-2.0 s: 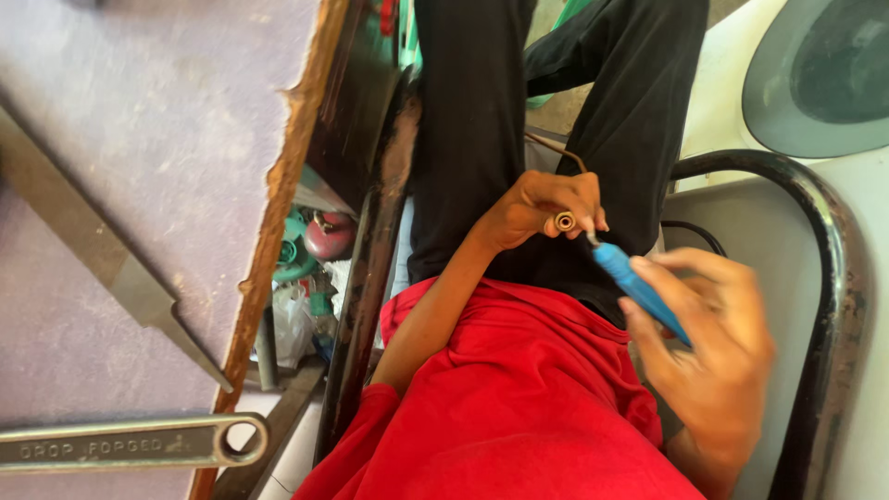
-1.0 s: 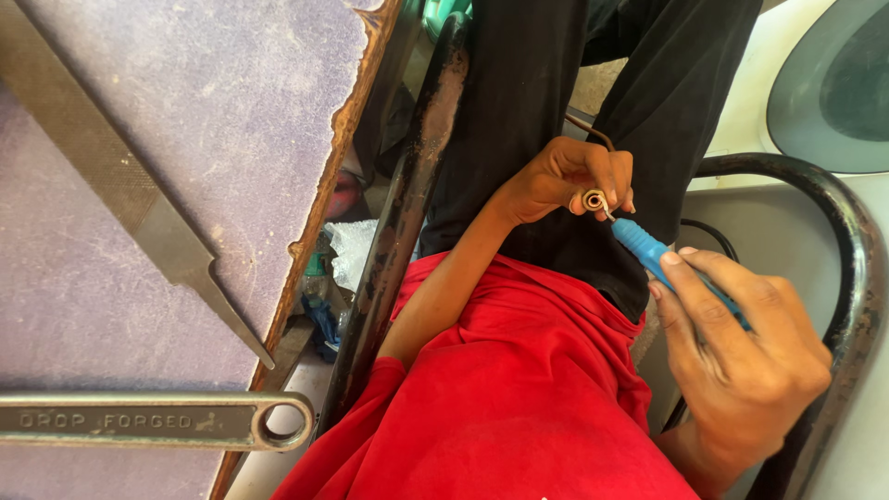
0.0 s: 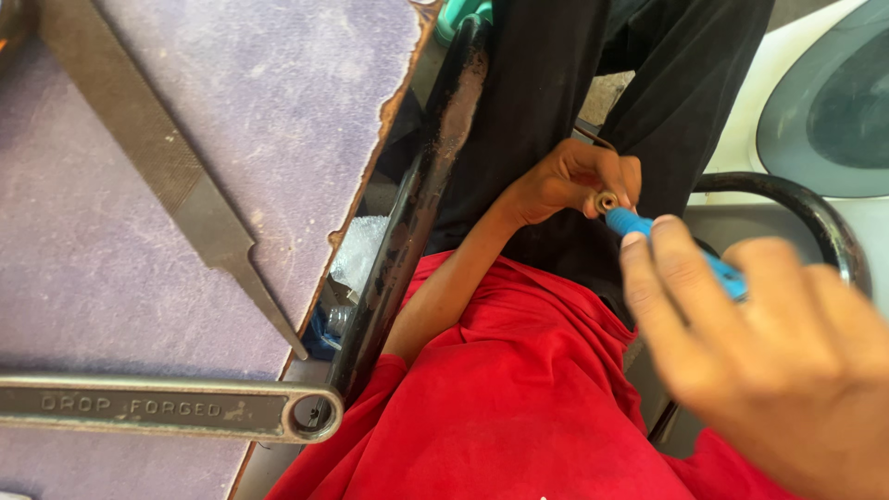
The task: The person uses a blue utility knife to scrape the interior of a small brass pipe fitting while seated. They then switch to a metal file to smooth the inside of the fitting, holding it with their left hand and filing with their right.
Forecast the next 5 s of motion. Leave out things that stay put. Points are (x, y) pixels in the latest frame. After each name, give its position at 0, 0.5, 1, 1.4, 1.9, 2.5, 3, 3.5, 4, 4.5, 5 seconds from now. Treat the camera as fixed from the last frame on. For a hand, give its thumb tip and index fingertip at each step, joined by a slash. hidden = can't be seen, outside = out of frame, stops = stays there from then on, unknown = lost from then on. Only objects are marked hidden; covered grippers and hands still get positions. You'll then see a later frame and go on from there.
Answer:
blue deburring tool: (672, 250) (587, 222) (674, 158) (669, 168) (697, 188) (656, 176) (628, 196) (658, 179) (640, 182) (600, 212) (608, 246)
bent copper tube with brass fitting: (606, 203) (590, 129) (615, 204) (615, 201) (616, 212) (614, 200) (595, 186) (606, 186) (606, 187) (610, 190) (602, 196)
left hand: (597, 216)/(613, 206) (608, 208)/(619, 202) (604, 217)/(622, 207) (599, 213)/(634, 202) (600, 224)/(630, 210) (599, 212)/(630, 205) (598, 199)/(633, 190) (593, 200)/(617, 195) (595, 200)/(619, 196) (599, 206)/(620, 200) (594, 210)/(608, 205)
right hand: (672, 281)/(656, 232) (608, 250)/(608, 247) (645, 182)/(668, 154) (672, 208)/(654, 155) (692, 222)/(706, 172) (698, 231)/(638, 184) (649, 263)/(601, 219) (693, 244)/(644, 193) (663, 234)/(620, 189) (636, 293)/(574, 246) (602, 314)/(601, 261)

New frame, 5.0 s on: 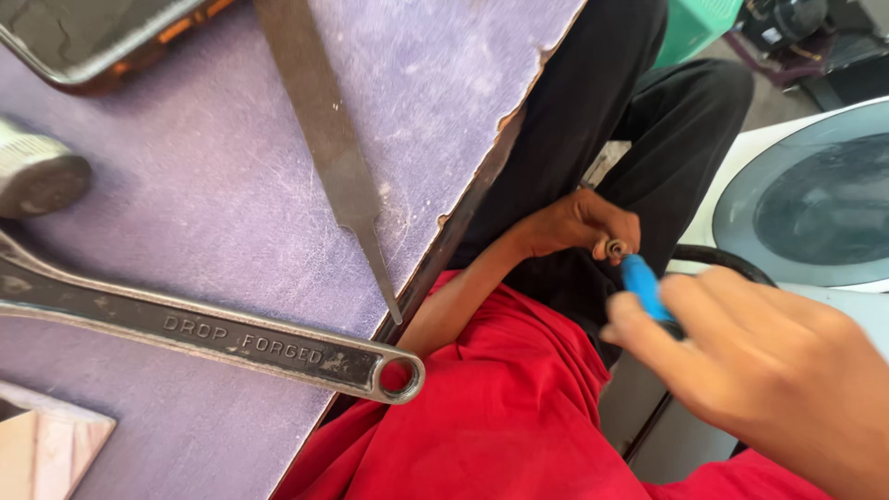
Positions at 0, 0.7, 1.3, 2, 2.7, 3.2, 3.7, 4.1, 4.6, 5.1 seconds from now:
blue deburring tool: (643, 287) (639, 284) (651, 314) (598, 297) (789, 172) outside outside (701, 214) (672, 254) (619, 261)
bent copper tube with brass fitting: (615, 249) (598, 234) (594, 240) (580, 216) (562, 186) (542, 169) (551, 171) (596, 215) (610, 228) (594, 210)
short copper tube piece: hidden hidden hidden outside outside outside (643, 90) (662, 188) (633, 216) (662, 219)
left hand: (608, 260)/(618, 258) (593, 243)/(623, 225) (587, 248)/(601, 252) (595, 260)/(606, 261) (564, 192)/(580, 203) (536, 172)/(557, 178) (553, 171)/(572, 173) (591, 216)/(606, 206) (602, 233)/(608, 221) (599, 237)/(616, 225)
right hand: (627, 347)/(637, 299) (613, 299)/(640, 237) (618, 295)/(655, 271) (590, 286)/(612, 258) (733, 142)/(800, 140) outside outside (649, 213)/(667, 169) (627, 223)/(653, 217) (599, 235)/(613, 214)

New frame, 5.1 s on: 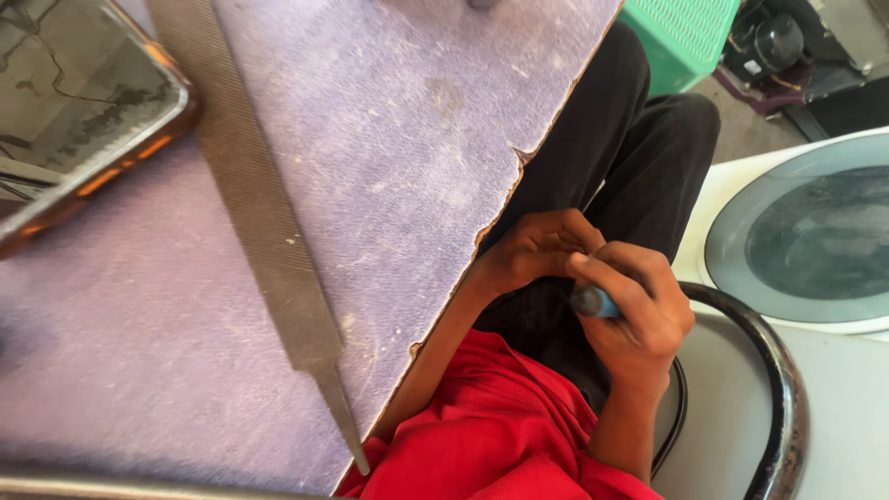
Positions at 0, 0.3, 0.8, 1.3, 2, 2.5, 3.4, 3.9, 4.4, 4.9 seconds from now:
blue deburring tool: (594, 301) (675, 302) (642, 238) (640, 235) (682, 311) (704, 349) (670, 410) (673, 415) (670, 413) (637, 410)
bent copper tube with brass fitting: (569, 241) (559, 230) (583, 248) (587, 252) (573, 259) (588, 271) (588, 275) (585, 273) (581, 275) (618, 260)
short copper tube piece: (635, 266) (654, 271) (617, 221) (623, 227) (664, 293) (627, 275) (643, 306) (638, 307) (633, 308) (608, 306)
left hand: (576, 266)/(593, 252) (555, 235)/(577, 230) (571, 262)/(589, 252) (590, 269)/(586, 244) (629, 285)/(639, 268) (619, 277)/(612, 263) (630, 299)/(632, 292) (626, 297)/(628, 293) (622, 301)/(621, 293) (603, 307)/(601, 296)
right hand: (574, 270)/(586, 254) (628, 255)/(663, 240) (618, 221)/(618, 211) (606, 218)/(610, 212) (647, 289)/(660, 273) (695, 339)/(676, 300) (637, 393)/(668, 376) (637, 397)/(670, 377) (635, 394)/(665, 374) (601, 391)/(636, 376)

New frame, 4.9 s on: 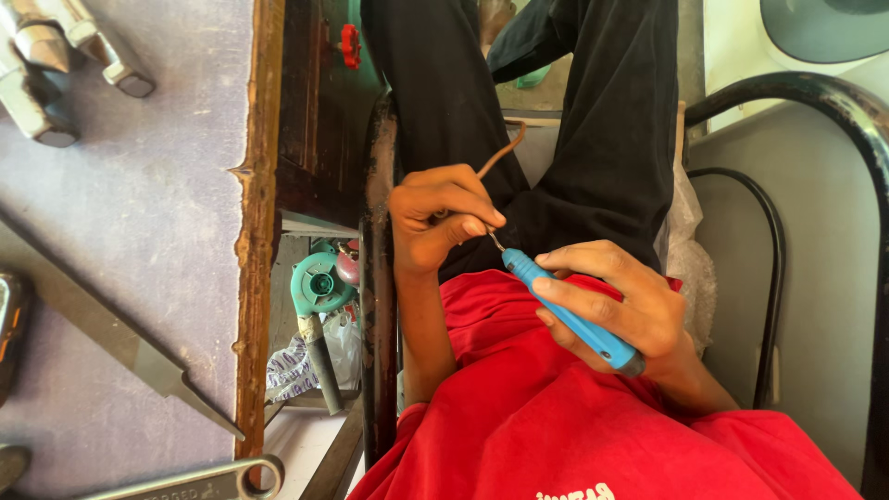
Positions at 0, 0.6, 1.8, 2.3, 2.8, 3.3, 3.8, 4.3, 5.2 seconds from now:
blue deburring tool: (569, 308) (592, 305) (598, 254) (538, 266) (534, 254) (535, 258) (541, 244) (532, 260) (536, 256)
bent copper tube with brass fitting: (479, 174) (443, 204) (440, 215) (484, 183) (489, 183) stops
short copper tube piece: (485, 225) (484, 209) (497, 230) (509, 239) (505, 233) (506, 232) (504, 235) (503, 241) (501, 245)
left hand: (480, 229)/(495, 214) (487, 218)/(491, 199) (494, 219)/(497, 216) (503, 225)/(506, 222) (503, 217)/(504, 216) (503, 219)/(504, 219) (505, 224)/(505, 222) stops
right hand: (536, 304)/(540, 279) (555, 296)/(569, 268) (616, 269)/(591, 231) (518, 273)/(517, 233) (523, 264)/(531, 236) (525, 265)/(532, 239) (529, 252)/(537, 228) (518, 261)/(526, 237) (519, 258)/(524, 234)

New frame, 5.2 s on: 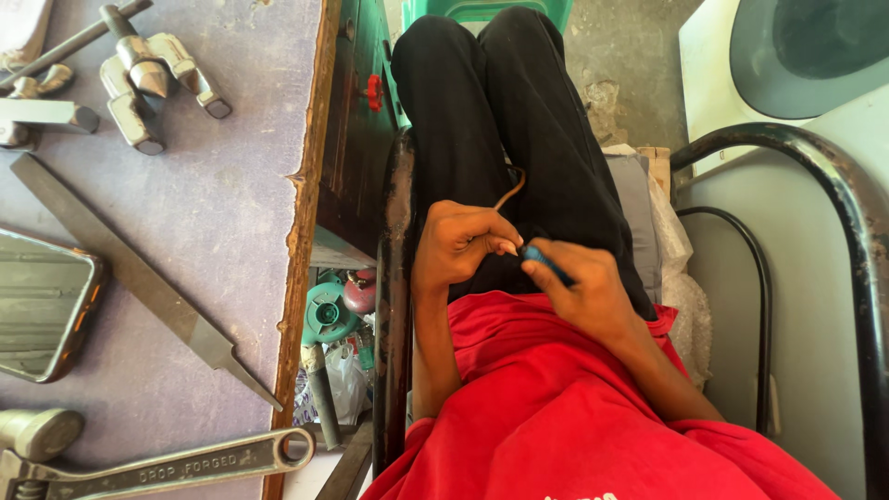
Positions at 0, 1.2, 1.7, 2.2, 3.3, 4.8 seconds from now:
bent copper tube with brass fitting: (504, 197) (502, 199) (503, 198) (499, 200) (475, 235) (477, 213)
short copper tube piece: (513, 250) (514, 254) (515, 253) (512, 251) (511, 246) (472, 228)
left hand: (516, 237)/(516, 234) (516, 242)/(515, 239) (509, 238)/(517, 239) (511, 241)/(509, 242) (513, 241)/(510, 238) (452, 233)/(483, 233)

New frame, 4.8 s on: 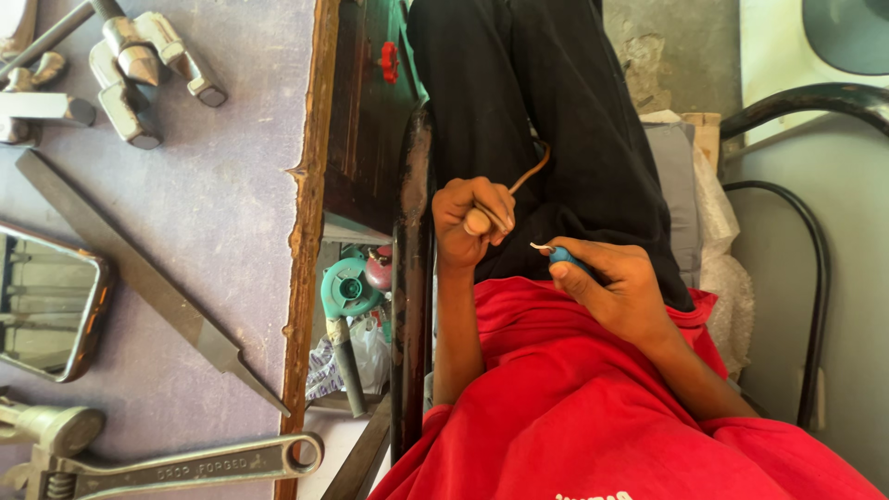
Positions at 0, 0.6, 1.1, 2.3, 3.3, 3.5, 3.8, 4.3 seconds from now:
blue deburring tool: (568, 260) (561, 262) (563, 264) (585, 252) (575, 248) (573, 245) (567, 245) (554, 241)
bent copper tube with brass fitting: (497, 200) (487, 203) (490, 206) (484, 217) (479, 220) (479, 220) (480, 221) (486, 221)
short copper tube piece: (492, 217) (490, 214) (493, 216) (530, 204) (534, 222) stops
left hand: (470, 224)/(504, 220) (465, 214)/(495, 229) (463, 220)/(495, 234) (550, 216)/(511, 218) (535, 222)/(541, 206) (534, 224)/(540, 206) (537, 226)/(539, 211) (538, 210)/(537, 205)
right hand: (554, 266)/(547, 244) (551, 270)/(543, 246) (554, 269)/(543, 247) (576, 257)/(570, 231) (556, 247)/(568, 222) (555, 247)/(566, 221) (550, 245)/(560, 220) (546, 246)/(554, 220)

